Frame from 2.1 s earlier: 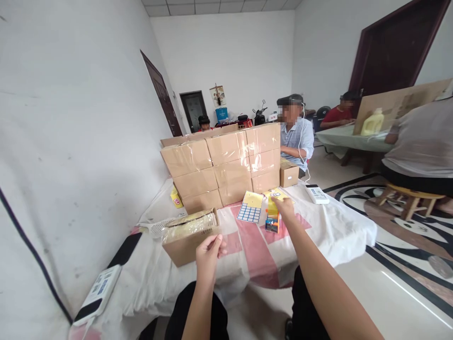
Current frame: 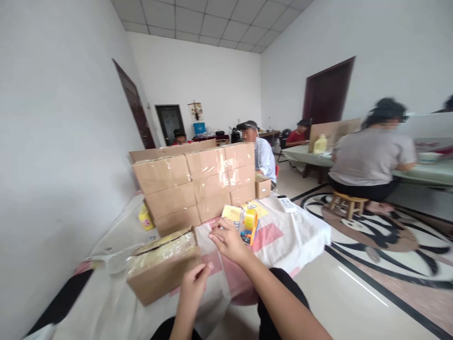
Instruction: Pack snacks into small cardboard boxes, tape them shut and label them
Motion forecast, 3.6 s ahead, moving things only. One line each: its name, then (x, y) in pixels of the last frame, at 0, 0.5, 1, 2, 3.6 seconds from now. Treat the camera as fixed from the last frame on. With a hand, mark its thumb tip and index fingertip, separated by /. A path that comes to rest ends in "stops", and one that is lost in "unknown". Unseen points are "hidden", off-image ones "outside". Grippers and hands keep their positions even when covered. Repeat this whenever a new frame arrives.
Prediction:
strip of clear tape: (210, 250) (195, 247) (182, 243) (175, 236) (176, 236)
right hand: (210, 233)/(210, 237) (205, 244)/(211, 245) (186, 250)/(192, 244) (183, 228)/(182, 225) (182, 232)/(183, 231)

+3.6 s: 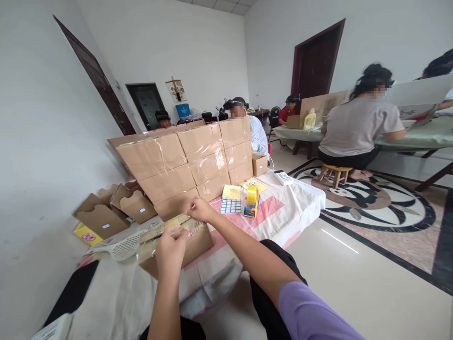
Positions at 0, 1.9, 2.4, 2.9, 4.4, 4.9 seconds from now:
taped small cardboard box: (175, 246) (189, 231) (182, 232) (182, 236) (182, 234) (185, 222)
right hand: (187, 213)/(189, 212) (188, 226)/(188, 213) stops

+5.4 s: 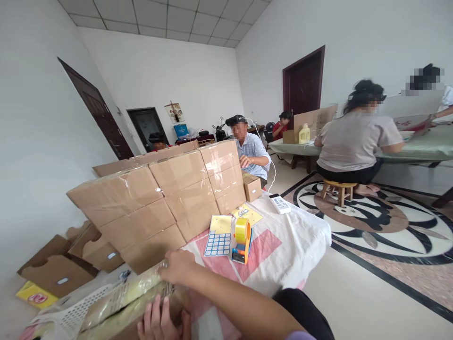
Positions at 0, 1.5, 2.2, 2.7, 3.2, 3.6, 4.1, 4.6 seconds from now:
taped small cardboard box: (134, 307) (161, 281) stops
small white label sticker: hidden hidden hidden hidden (247, 201) (231, 207) (224, 214) (226, 218)
left hand: (181, 308)/(165, 300) (221, 247)/(212, 238) (204, 224)/(204, 225) unknown
right hand: (156, 272)/(166, 264) (243, 235)/(242, 237) (239, 236)/(240, 237) (234, 247)/(234, 247) (237, 221)/(236, 222) (244, 213)/(243, 209) (248, 211)/(247, 218) (251, 214)/(248, 211)

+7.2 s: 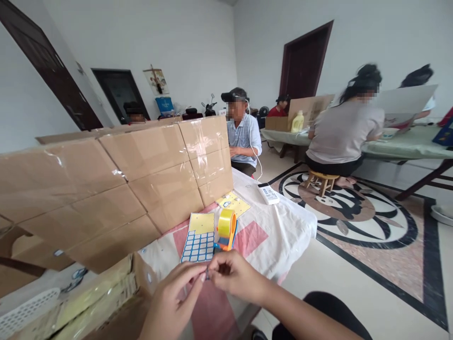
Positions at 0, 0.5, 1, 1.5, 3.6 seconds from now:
small white label sticker: (207, 275) (204, 272) (198, 266) (199, 280) (182, 297)
left hand: (204, 277)/(208, 273) (197, 272)/(199, 272) (190, 270)/(194, 270) (192, 283)/(195, 287) (173, 307)/(176, 304)
right hand: (209, 282)/(213, 283) (215, 280)/(217, 279) (222, 271)/(225, 272) (243, 204)/(244, 210) (185, 299)/(184, 303)

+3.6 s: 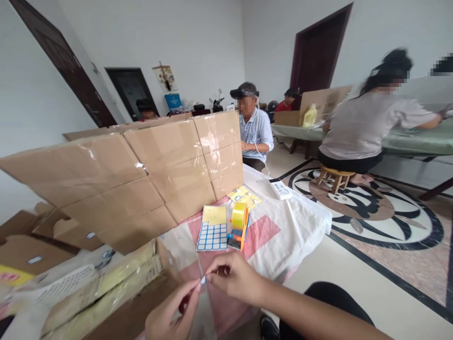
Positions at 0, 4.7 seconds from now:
left hand: (196, 288)/(198, 286) (188, 288)/(188, 270)
right hand: (206, 281)/(205, 285) (208, 204)/(207, 199)

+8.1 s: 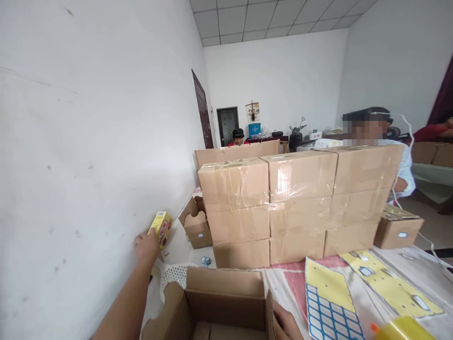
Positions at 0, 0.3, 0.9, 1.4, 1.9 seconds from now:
open small cardboard box: hidden (214, 336) outside outside outside
yellow snack box: (160, 228) (153, 236) outside outside outside
left hand: (159, 236)/(156, 235) (139, 234)/(128, 235) outside/(213, 333) outside/(174, 318) outside/(177, 293)

